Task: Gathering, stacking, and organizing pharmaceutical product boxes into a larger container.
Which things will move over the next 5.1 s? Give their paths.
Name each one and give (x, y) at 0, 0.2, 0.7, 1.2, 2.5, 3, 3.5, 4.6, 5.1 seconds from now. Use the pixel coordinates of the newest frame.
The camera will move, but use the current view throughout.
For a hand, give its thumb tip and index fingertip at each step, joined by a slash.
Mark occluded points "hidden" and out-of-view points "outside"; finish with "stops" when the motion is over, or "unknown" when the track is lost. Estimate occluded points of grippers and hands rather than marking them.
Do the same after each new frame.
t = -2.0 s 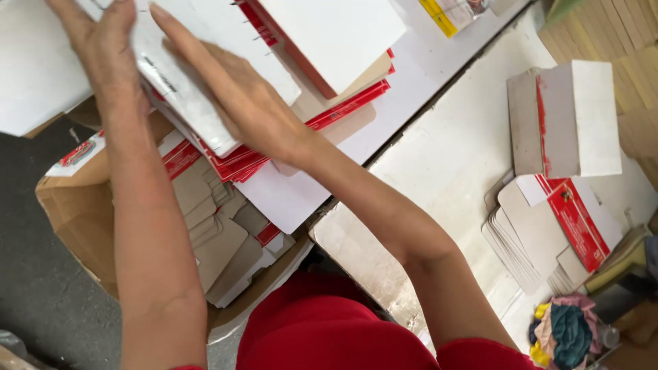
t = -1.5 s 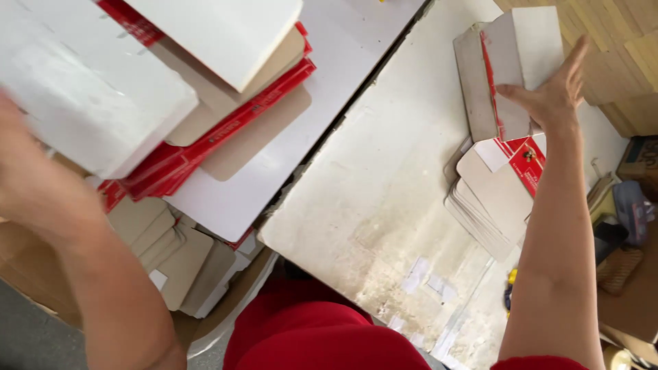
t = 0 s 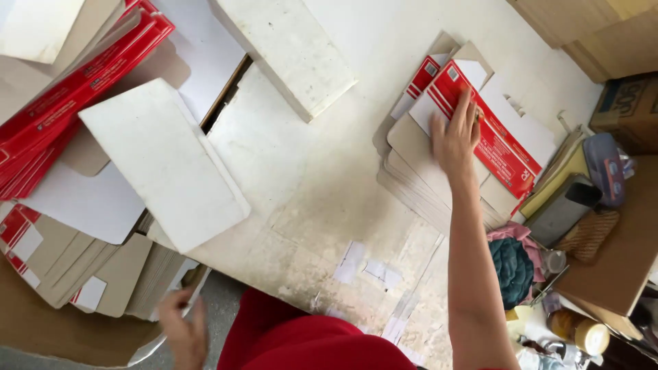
small stack of flat red-and-white cartons: (463, 149) (458, 169) outside outside outside outside outside hidden hidden
thick bundle of flat red-and-white cartons: (53, 252) (53, 252) (53, 252) (53, 252) outside hidden hidden (450, 242) (407, 329)
red-and-white medicine carton: hidden hidden hidden hidden hidden hidden hidden (452, 212) (390, 324)
left hand: (197, 295)/(184, 287) (198, 286)/(185, 275) (38, 313)/(7, 339) (30, 284)/(7, 307) outside unknown
right hand: (429, 113)/(467, 83) (438, 147)/(488, 125) (311, 278)/(340, 244) (257, 315)/(294, 290) (228, 330)/(250, 293) (251, 315)/(275, 295) outside outside outside

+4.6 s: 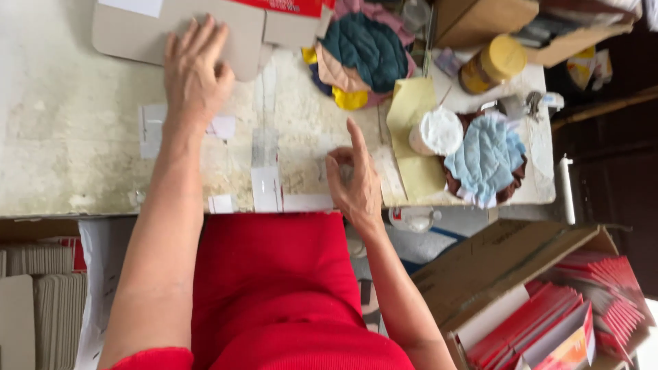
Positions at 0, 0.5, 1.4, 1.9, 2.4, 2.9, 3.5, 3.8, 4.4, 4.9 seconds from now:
thick bundle of flat red-and-white cartons: (195, 31) (151, 87) stops
red-and-white medicine carton: (200, 21) (219, 144) (286, 218) (224, 225) (205, 228) (229, 228) (241, 228) (239, 229) (233, 233) (203, 239)
left hand: (221, 73)/(223, 39) (249, 204)/(243, 172) (175, 174)/(200, 160) (142, 215)/(157, 184) (139, 221)/(79, 169) (180, 233)/(144, 194) (198, 231)/(151, 195) (199, 231)/(152, 192) (197, 226)/(148, 213) (177, 215)/(164, 177)
right hand: (330, 165)/(352, 125) (342, 156)/(373, 119) (339, 159)/(371, 123) (304, 189)/(331, 145) (303, 201)/(337, 141) (462, 180)/(441, 148) (348, 173)/(333, 156) (348, 173)/(332, 162) (195, 190)/(152, 175) (269, 188)/(274, 146)

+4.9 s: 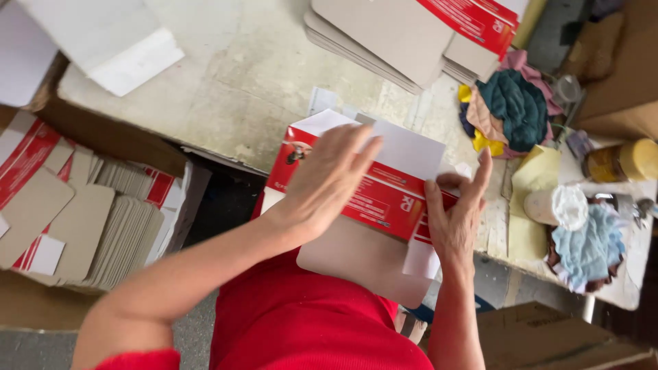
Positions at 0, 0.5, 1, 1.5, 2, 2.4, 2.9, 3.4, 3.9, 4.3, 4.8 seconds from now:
red-and-white medicine carton: (360, 195) (384, 222) (427, 255) (400, 248) (372, 184) (377, 172) (345, 182) (358, 150) (364, 154) (352, 170) (260, 129)
red-and-white medicine carton: hidden hidden hidden hidden hidden hidden hidden (383, 44) (397, 29) (372, 63) (378, 162)
left hand: (344, 164)/(370, 129) (402, 163)/(400, 136) (407, 213)/(394, 215) (403, 228)/(380, 210) (386, 192)/(367, 188) (387, 190)/(369, 177) (339, 181)/(323, 180) (352, 116)/(346, 103) (361, 150)/(371, 118) (348, 154)/(355, 122) (306, 144)/(313, 124)
right hand: (438, 181)/(478, 148) (419, 213)/(460, 146) (411, 160)/(416, 103) (383, 181)/(360, 108) (368, 152)/(353, 75) (376, 167)/(368, 82) (407, 172)/(428, 139) (415, 131)/(450, 95) (407, 76)/(450, 6) (416, 145)/(426, 89) (487, 156)/(543, 125)

